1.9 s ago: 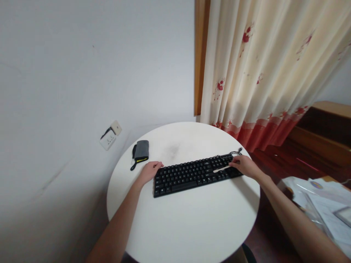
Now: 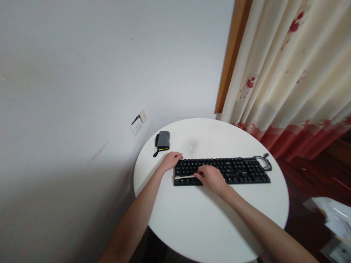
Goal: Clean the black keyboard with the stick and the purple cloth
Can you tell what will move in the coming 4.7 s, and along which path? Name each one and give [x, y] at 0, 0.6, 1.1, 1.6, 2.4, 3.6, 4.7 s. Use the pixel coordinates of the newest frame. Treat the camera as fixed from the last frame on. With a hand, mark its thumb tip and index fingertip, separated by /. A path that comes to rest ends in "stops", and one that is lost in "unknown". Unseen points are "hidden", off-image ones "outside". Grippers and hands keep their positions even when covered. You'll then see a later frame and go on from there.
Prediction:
white toothbrush-like cleaning stick: [187, 177] [187, 177] [223, 176] [217, 176] [254, 175] [273, 172] [260, 173]
right hand: [196, 174]/[200, 178] [196, 175]/[200, 177] [231, 173]/[236, 178] [226, 173]/[230, 178] [263, 173]/[268, 177] [278, 171]/[283, 176] [268, 171]/[270, 175]

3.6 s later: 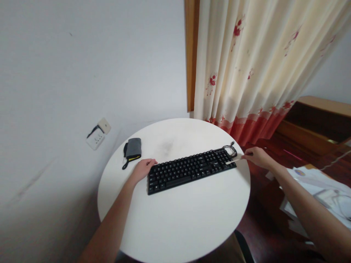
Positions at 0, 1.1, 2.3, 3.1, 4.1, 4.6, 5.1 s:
white toothbrush-like cleaning stick: [237, 159] [228, 162] [220, 165] [202, 170] [240, 158] [230, 162] [219, 164]
right hand: [241, 156]/[245, 160] [233, 159]/[236, 162] [225, 162]/[228, 164] [208, 166]/[211, 169] [244, 155]/[246, 157] [235, 160]/[236, 162] [224, 160]/[226, 163]

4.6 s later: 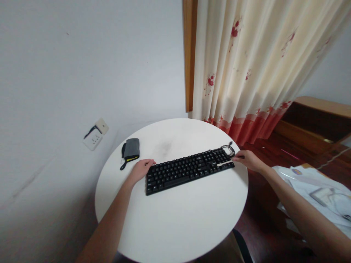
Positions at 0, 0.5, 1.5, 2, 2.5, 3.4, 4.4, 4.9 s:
white toothbrush-like cleaning stick: [228, 161] [218, 164] [160, 184] [159, 193] [175, 189] [175, 189] [193, 180] [206, 177]
right hand: [233, 160]/[234, 161] [223, 160]/[224, 163] [167, 180]/[173, 183] [170, 194]/[172, 196] [184, 190]/[186, 192] [184, 188]/[187, 192] [201, 178]/[204, 181] [214, 176]/[215, 178]

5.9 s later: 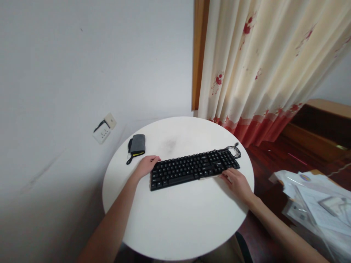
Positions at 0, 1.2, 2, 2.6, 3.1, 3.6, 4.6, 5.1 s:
white toothbrush-like cleaning stick: [213, 176] [219, 174] [246, 167] [246, 167] [240, 169] [209, 175] [160, 180] [160, 166]
right hand: [222, 176]/[222, 178] [227, 174]/[228, 176] [254, 168]/[255, 168] [254, 167]/[254, 167] [248, 169]/[249, 170] [217, 173]/[219, 175] [171, 182]/[173, 185] [172, 179]/[163, 167]

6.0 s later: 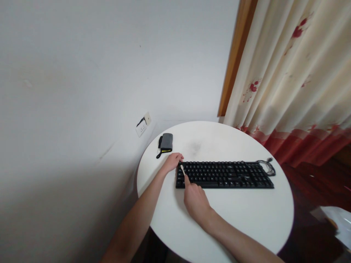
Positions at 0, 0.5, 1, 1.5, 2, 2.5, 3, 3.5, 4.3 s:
white toothbrush-like cleaning stick: [184, 172] [189, 184] [186, 177] [189, 188] [189, 190] [189, 188] [184, 170] [187, 172] [196, 191]
right hand: [194, 192]/[187, 176] [202, 209]/[192, 189] [196, 198]/[189, 182] [203, 215]/[194, 194] [200, 219]/[193, 196] [200, 216]/[194, 194] [191, 187]/[187, 174] [196, 190]/[191, 176] [211, 218]/[200, 197]

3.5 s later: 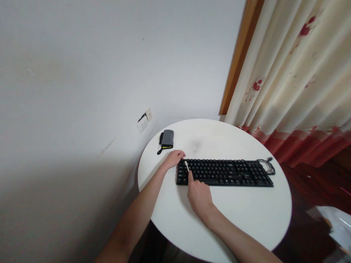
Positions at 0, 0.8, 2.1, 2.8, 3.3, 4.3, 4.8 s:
white toothbrush-like cleaning stick: [188, 168] [196, 187] [192, 163] [196, 179] [200, 185] [192, 166] [192, 169]
right hand: [196, 186]/[191, 172] [210, 214]/[200, 193] [197, 178]/[195, 166] [209, 201]/[201, 183] [213, 210]/[204, 191] [199, 181]/[195, 169] [199, 187]/[196, 172]

